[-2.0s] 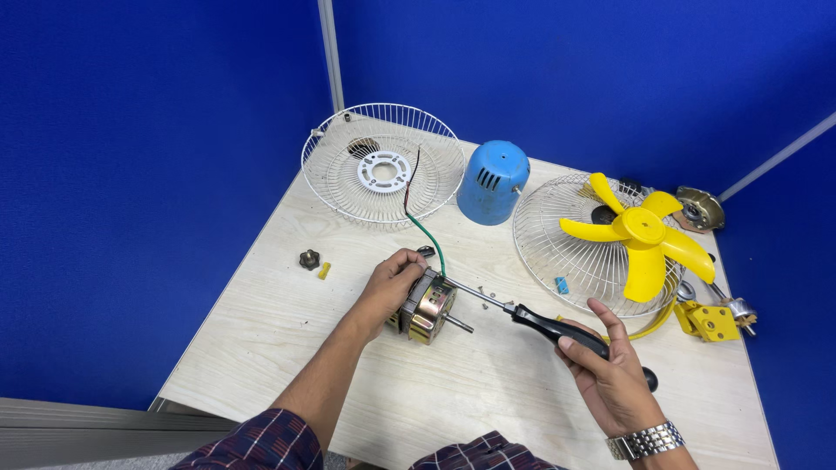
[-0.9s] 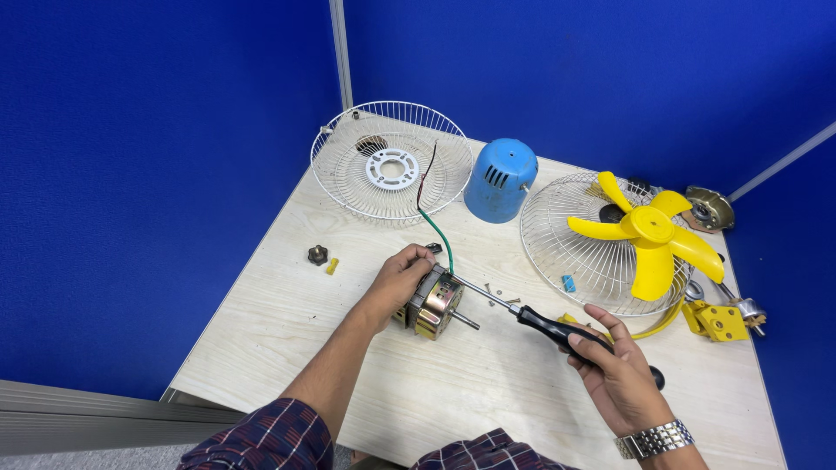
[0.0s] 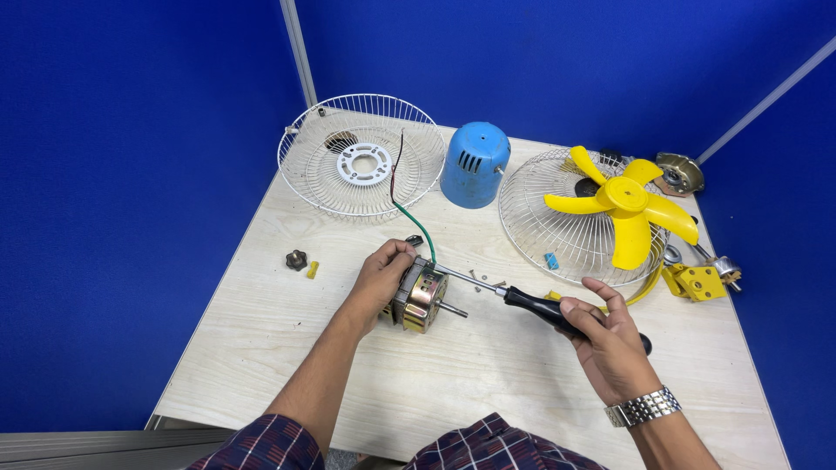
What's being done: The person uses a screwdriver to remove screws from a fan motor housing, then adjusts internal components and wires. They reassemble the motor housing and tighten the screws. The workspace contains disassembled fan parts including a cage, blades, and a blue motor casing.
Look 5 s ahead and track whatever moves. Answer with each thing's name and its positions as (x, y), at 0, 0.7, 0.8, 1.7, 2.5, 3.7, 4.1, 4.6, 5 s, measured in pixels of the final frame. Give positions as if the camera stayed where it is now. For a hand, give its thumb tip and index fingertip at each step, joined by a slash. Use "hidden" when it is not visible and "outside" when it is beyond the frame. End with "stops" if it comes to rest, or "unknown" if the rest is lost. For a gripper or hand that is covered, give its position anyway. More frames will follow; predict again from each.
right hand: (571, 307)/(584, 283) (566, 315)/(583, 284) (565, 315)/(582, 291) (566, 320)/(583, 284) (561, 299)/(561, 297) (568, 304)/(581, 279) (574, 297)/(577, 278) (570, 299)/(573, 289) (569, 307)/(578, 286)

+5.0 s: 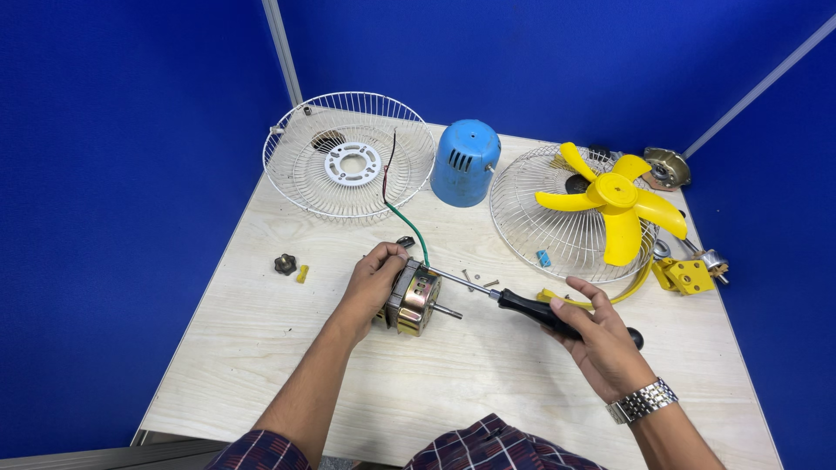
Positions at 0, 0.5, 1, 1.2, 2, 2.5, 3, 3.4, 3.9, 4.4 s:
black-handled screwdriver: (515, 302) (517, 292) (514, 298) (514, 299) (516, 299) (518, 298) (522, 302) (539, 289) (515, 286) (519, 286)
right hand: (562, 306)/(569, 283) (562, 310)/(585, 268) (569, 315)/(578, 279) (569, 299)/(573, 278) (560, 313)/(574, 279) (560, 315)/(576, 276) (567, 310)/(565, 292) (566, 306)/(574, 291) (517, 315)/(535, 293) (430, 269)/(432, 265)

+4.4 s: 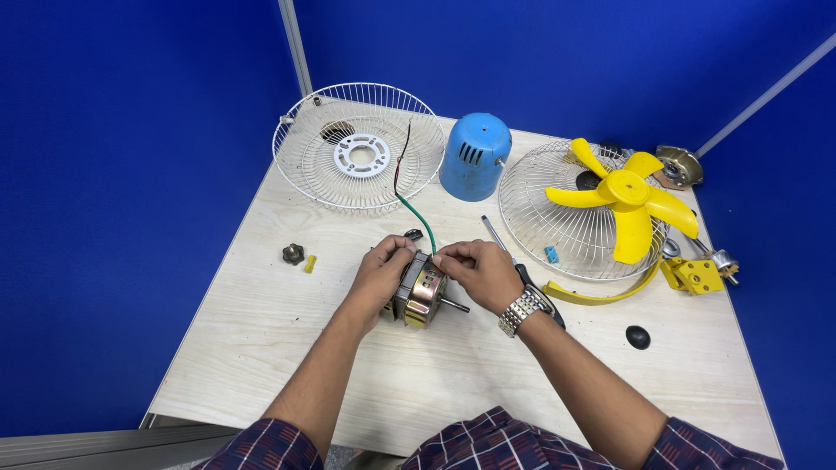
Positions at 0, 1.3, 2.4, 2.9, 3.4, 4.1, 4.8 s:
black box capacitor: (413, 235) (413, 235) (408, 225) (372, 267) (368, 284) hidden hidden
left hand: (411, 249)/(417, 256) (491, 297)/(492, 295) (385, 257)/(399, 270) (376, 268)/(386, 251) (383, 293)/(385, 266) (391, 227)/(378, 250) (401, 306)/(398, 306)
right hand: (439, 261)/(441, 257) (505, 298)/(509, 292) (421, 322)/(450, 267) (433, 334)/(447, 264) stops

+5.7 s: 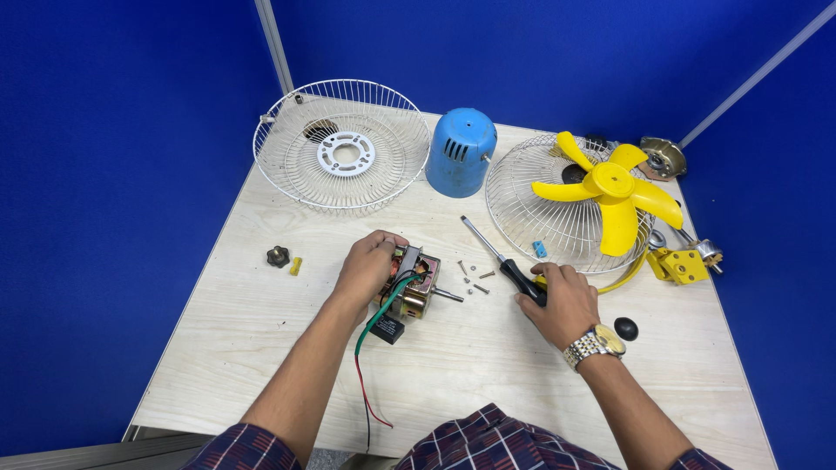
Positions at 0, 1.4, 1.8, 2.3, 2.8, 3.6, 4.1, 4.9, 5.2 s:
black-handled screwdriver: (516, 275) (513, 313) (513, 317) (513, 316) (513, 309) (511, 320) (513, 319) (517, 319) (513, 335)
left hand: (389, 246)/(407, 250) (407, 246)/(413, 252) (409, 246)/(414, 256) (409, 247)/(413, 259) (409, 245)/(415, 257) (410, 249)/(417, 258) (411, 253)/(416, 258) stops
right hand: (520, 301)/(537, 274) (537, 314)/(525, 325) (530, 323)/(517, 329) (527, 330)/(515, 320) (518, 332)/(518, 309) (527, 334)/(515, 318) (528, 333)/(516, 320) (522, 347)/(530, 330) (528, 354)/(516, 346)

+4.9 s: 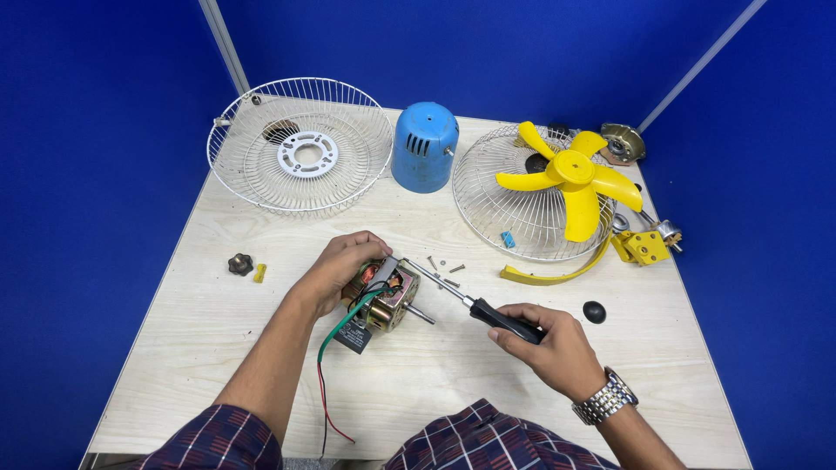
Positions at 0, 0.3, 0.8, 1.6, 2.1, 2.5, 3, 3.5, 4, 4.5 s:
black-handled screwdriver: (486, 312) (483, 329) (477, 330) (481, 323) stops
right hand: (492, 339)/(500, 322) (499, 346)/(488, 338) (495, 340)/(477, 331) (497, 332)/(480, 332) (499, 330)/(483, 328) (489, 347)/(484, 317) (493, 343)/(487, 315) (505, 337)/(488, 323) (500, 341)/(488, 323) (496, 347)/(499, 309)

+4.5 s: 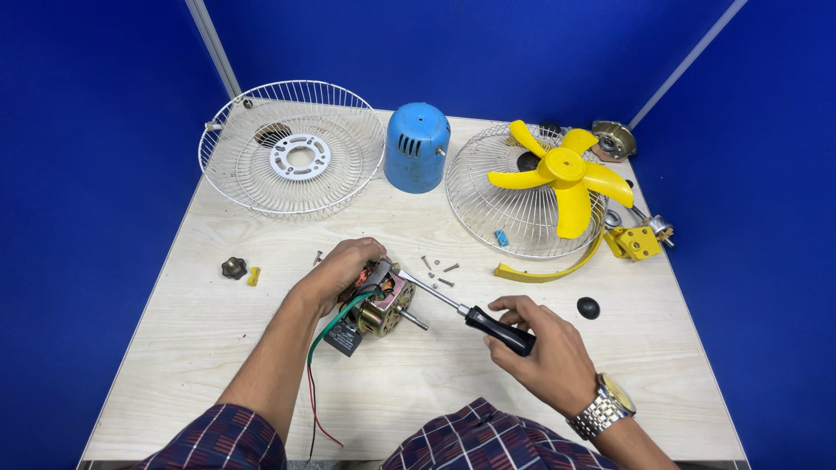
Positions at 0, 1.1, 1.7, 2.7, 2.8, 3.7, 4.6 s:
right hand: (492, 344)/(494, 306) (511, 342)/(510, 318) (538, 310)/(526, 301) (514, 345)/(516, 311) (511, 347)/(513, 312) (524, 328)/(529, 302) (527, 333)/(534, 309)

